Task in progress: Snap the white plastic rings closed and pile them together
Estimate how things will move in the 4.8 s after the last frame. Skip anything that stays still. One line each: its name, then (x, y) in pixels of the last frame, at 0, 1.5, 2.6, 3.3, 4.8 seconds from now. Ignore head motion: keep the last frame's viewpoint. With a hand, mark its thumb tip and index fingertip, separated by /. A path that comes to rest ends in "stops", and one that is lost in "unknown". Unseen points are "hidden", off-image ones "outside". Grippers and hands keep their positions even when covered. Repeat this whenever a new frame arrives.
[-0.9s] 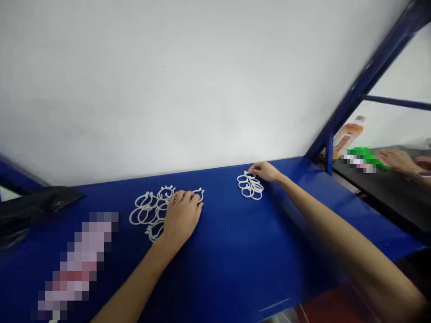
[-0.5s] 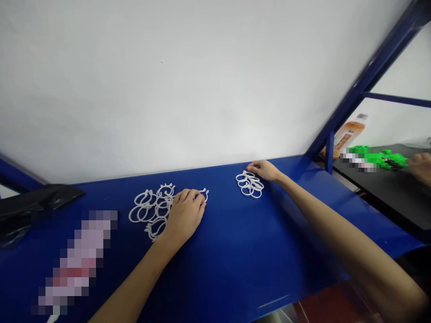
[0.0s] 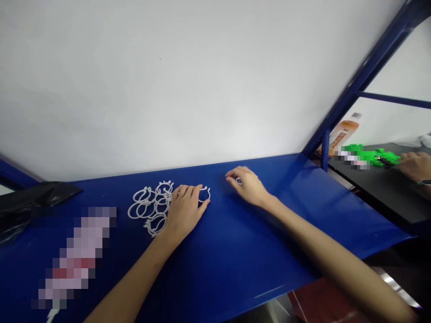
white plastic ring: (203, 195) (218, 209) (240, 176) hidden hidden
white plastic ring: hidden hidden (204, 204) (224, 198) (218, 218)
left hand: (207, 198)/(202, 186) (211, 198)/(211, 199) (201, 196)/(200, 197) (215, 207)/(212, 200) (214, 203)/(210, 207)
right hand: (228, 178)/(226, 178) (219, 200)/(214, 202) (231, 173)/(231, 171) (227, 192)/(222, 189) (219, 209)/(215, 213)

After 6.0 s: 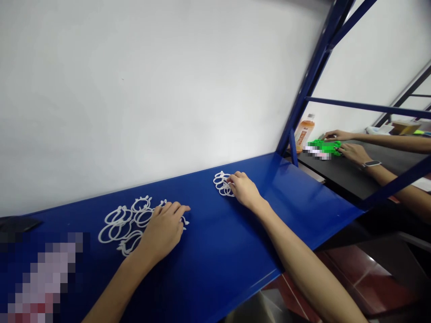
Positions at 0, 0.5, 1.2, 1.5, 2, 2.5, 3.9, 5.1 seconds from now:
white plastic ring: (230, 189) (228, 199) stops
white plastic ring: (179, 229) (183, 226) (198, 219) (200, 217) (199, 207) (199, 212) (194, 220) (196, 229)
white plastic ring: hidden hidden hidden (189, 215) (180, 212) hidden hidden hidden
left hand: (178, 218)/(190, 211) (185, 214)/(189, 216) (190, 210)/(187, 216) (184, 207)/(182, 212) (176, 212)/(184, 200) (191, 211)/(195, 209) (187, 208)/(183, 218) (187, 209)/(187, 222)
right hand: (230, 183)/(227, 182) (228, 182)/(226, 180) (197, 215)/(197, 214) (193, 232)/(199, 218) (199, 208)/(201, 213) (198, 209)/(192, 202) (191, 210)/(193, 218) (194, 222)/(195, 227)

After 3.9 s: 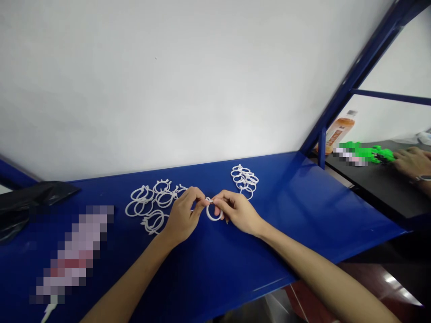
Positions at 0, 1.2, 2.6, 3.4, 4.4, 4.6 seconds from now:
white plastic ring: (213, 210) (214, 218) (243, 179) hidden hidden hidden
white plastic ring: hidden hidden (207, 208) (216, 201) (212, 215) (213, 214)
left hand: (209, 197)/(203, 206) (206, 198)/(205, 210) (215, 209)/(209, 202) (214, 196)/(212, 197) (210, 201)/(211, 199) (209, 201)/(213, 200)
right hand: (212, 200)/(212, 208) (214, 211)/(213, 216) (245, 175)/(245, 176) (221, 198)/(219, 198) (215, 209)/(215, 214) (214, 207)/(215, 211)

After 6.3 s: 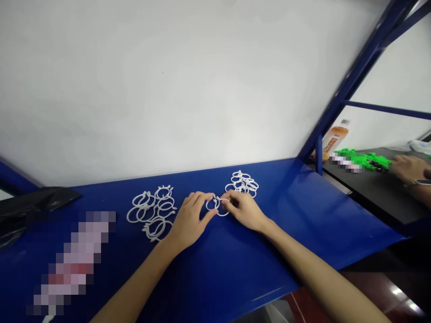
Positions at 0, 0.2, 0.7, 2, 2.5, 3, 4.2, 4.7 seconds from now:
white plastic ring: (223, 207) (220, 211) (217, 223) (234, 188) hidden hidden hidden hidden
white plastic ring: (212, 205) (213, 203) (213, 203) (213, 204) (217, 213) (217, 213) (217, 206) (236, 179)
left hand: (215, 209)/(215, 199) (214, 206)/(214, 207) (211, 208)/(211, 209) (213, 208)/(208, 209) (212, 200)/(212, 201) (212, 200)/(213, 202) (212, 201)/(213, 200) (191, 192)/(189, 189)
right hand: (223, 200)/(220, 203) (221, 202)/(219, 206) (216, 213)/(213, 219) (227, 185)/(229, 190) (214, 205)/(213, 210) (215, 203)/(214, 208) (219, 199)/(216, 191) (229, 178)/(229, 179)

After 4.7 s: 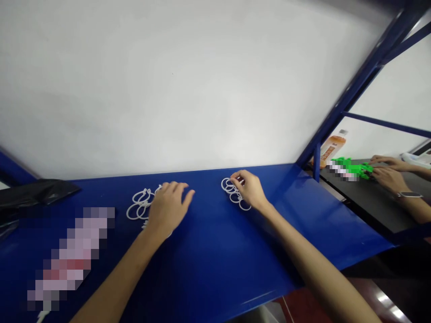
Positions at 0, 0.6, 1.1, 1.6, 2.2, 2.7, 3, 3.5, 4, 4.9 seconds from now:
white plastic ring: (167, 205) (167, 203) (210, 207) (206, 208) (198, 214) (206, 210) (211, 207) (209, 211) (212, 215) (213, 205)
white plastic ring: (167, 200) (167, 196) (209, 203) (205, 202) (192, 197) (179, 197) stops
left hand: (192, 192)/(190, 189) (164, 191)/(163, 192) (210, 204)/(210, 200) (203, 196)/(204, 193) (192, 194)/(196, 190) (210, 206)/(214, 205) (210, 205)/(214, 198) (208, 202)/(206, 204) (209, 203)/(207, 208) (215, 211)/(212, 215)
right hand: (231, 181)/(230, 182) (236, 176)/(238, 178) (213, 208)/(215, 207) (205, 218)/(207, 210) (205, 227)/(201, 213) (216, 207)/(213, 206) (215, 200)/(215, 196) (214, 206)/(216, 210) (214, 207)/(215, 213) (218, 201)/(213, 194)

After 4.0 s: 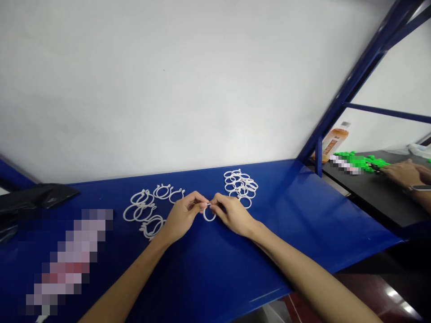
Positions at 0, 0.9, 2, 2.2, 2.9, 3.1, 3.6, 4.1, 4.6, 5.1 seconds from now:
white plastic ring: (209, 213) (211, 203) (246, 179) (246, 178) hidden hidden hidden hidden hidden hidden
white plastic ring: (176, 196) (176, 196) (202, 203) (205, 206) (204, 203) (204, 205) (205, 207) (213, 211) (209, 210) (205, 205)
left hand: (206, 201)/(205, 206) (213, 209)/(210, 213) (206, 210)/(204, 210) (210, 210)/(205, 210) (209, 207)/(207, 194) (212, 210)/(208, 197) (208, 200)/(209, 196) (209, 200)/(210, 204) (206, 197)/(205, 205) (203, 197)/(208, 200)
right hand: (212, 205)/(213, 211) (215, 198)/(210, 192) (244, 175)/(242, 174) (244, 174)/(242, 174) (218, 204)/(211, 199) (213, 205)/(211, 201) (213, 202)/(211, 199) (213, 204)/(212, 207) (211, 203)/(214, 208) (215, 206)/(209, 205)

